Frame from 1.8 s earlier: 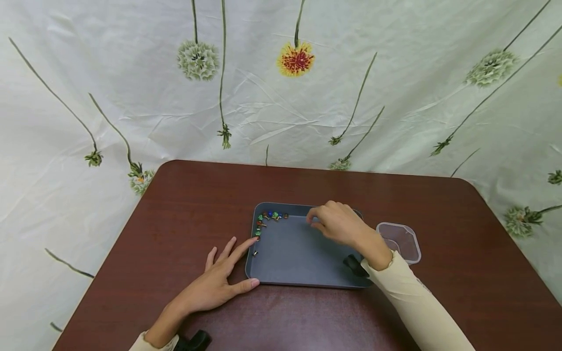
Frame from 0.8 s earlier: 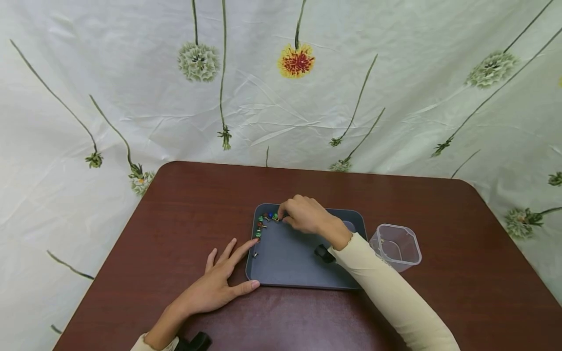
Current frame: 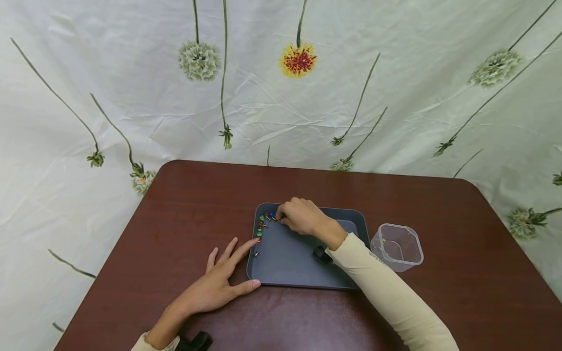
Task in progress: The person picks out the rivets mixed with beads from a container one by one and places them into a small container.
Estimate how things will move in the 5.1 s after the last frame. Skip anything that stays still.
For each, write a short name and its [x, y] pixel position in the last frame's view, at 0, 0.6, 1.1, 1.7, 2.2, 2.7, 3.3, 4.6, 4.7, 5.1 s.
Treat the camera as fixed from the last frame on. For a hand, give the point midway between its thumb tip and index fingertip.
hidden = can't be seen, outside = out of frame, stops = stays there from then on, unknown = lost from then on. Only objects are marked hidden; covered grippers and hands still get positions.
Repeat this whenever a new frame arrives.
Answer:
small metal rivet: hidden [278, 222] [278, 222] [283, 219] [304, 211] [330, 212] [354, 215] [383, 218] [384, 218] [386, 222]
right hand: [268, 221] [267, 224] [269, 224] [274, 220] [293, 213] [319, 214] [342, 218] [372, 221] [373, 223] [376, 223]

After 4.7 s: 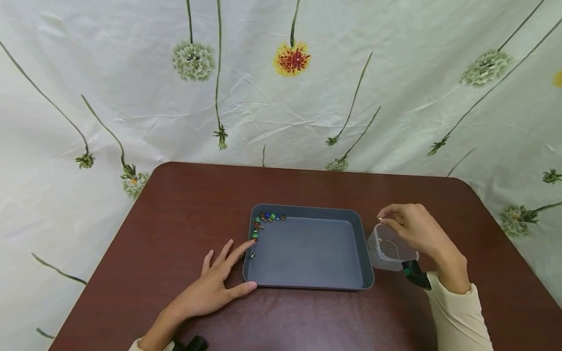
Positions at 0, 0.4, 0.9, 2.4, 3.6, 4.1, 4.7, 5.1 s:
right hand: [369, 222] [371, 223] [375, 226] [348, 223] [294, 216] [275, 215] [261, 218] [258, 220]

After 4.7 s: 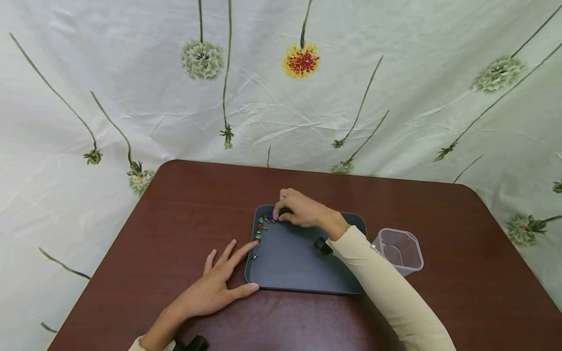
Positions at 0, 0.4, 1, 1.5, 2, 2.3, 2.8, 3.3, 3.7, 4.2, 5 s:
small metal rivet: hidden hidden [273, 222] [274, 222] [277, 223] [280, 222] [287, 218] [299, 221] [310, 220] [330, 223] [368, 228]
right hand: [265, 219] [262, 220] [262, 221] [262, 221] [266, 222] [268, 221] [276, 218] [289, 221] [300, 221] [318, 225] [358, 230]

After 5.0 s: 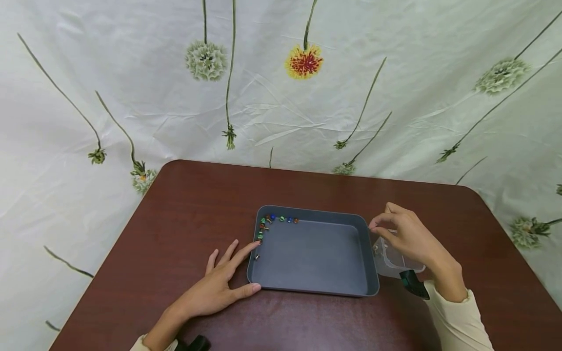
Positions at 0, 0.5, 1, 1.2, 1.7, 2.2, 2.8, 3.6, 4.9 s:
small metal rivet: [371, 229] [388, 235] [398, 234] [400, 234] hidden hidden hidden hidden hidden
right hand: [360, 231] [378, 237] [389, 237] [390, 236] [389, 237] [376, 235] [352, 236] [318, 232] [275, 220]

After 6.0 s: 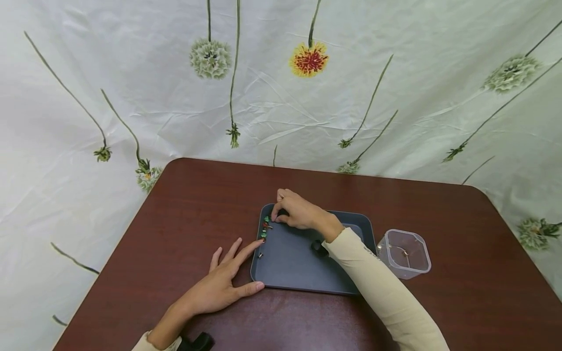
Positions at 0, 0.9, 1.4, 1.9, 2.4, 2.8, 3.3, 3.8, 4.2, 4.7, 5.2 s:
small metal rivet: [274, 219] [280, 220] [284, 218] [294, 220] [311, 222] [320, 225] [336, 226] [353, 225] [365, 229] [378, 232] [387, 232]
right hand: [263, 220] [268, 219] [273, 218] [283, 219] [299, 222] [309, 226] [324, 228] [341, 227] [354, 230] [367, 233] [376, 234]

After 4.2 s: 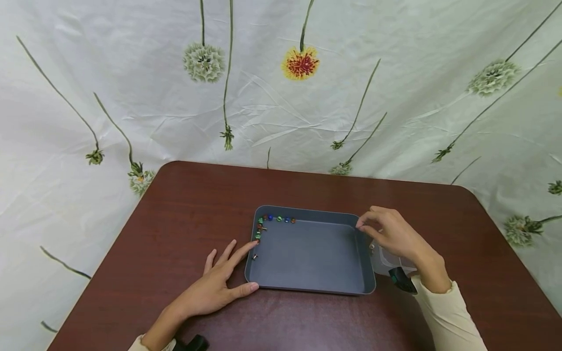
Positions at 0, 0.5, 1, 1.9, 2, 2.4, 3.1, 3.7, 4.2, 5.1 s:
small metal rivet: [357, 228] [370, 231] [379, 231] [381, 235] [379, 236] hidden hidden hidden hidden hidden
right hand: [347, 230] [360, 232] [368, 233] [371, 237] [370, 238] [367, 238] [367, 237] [359, 238] [343, 238] [314, 238]

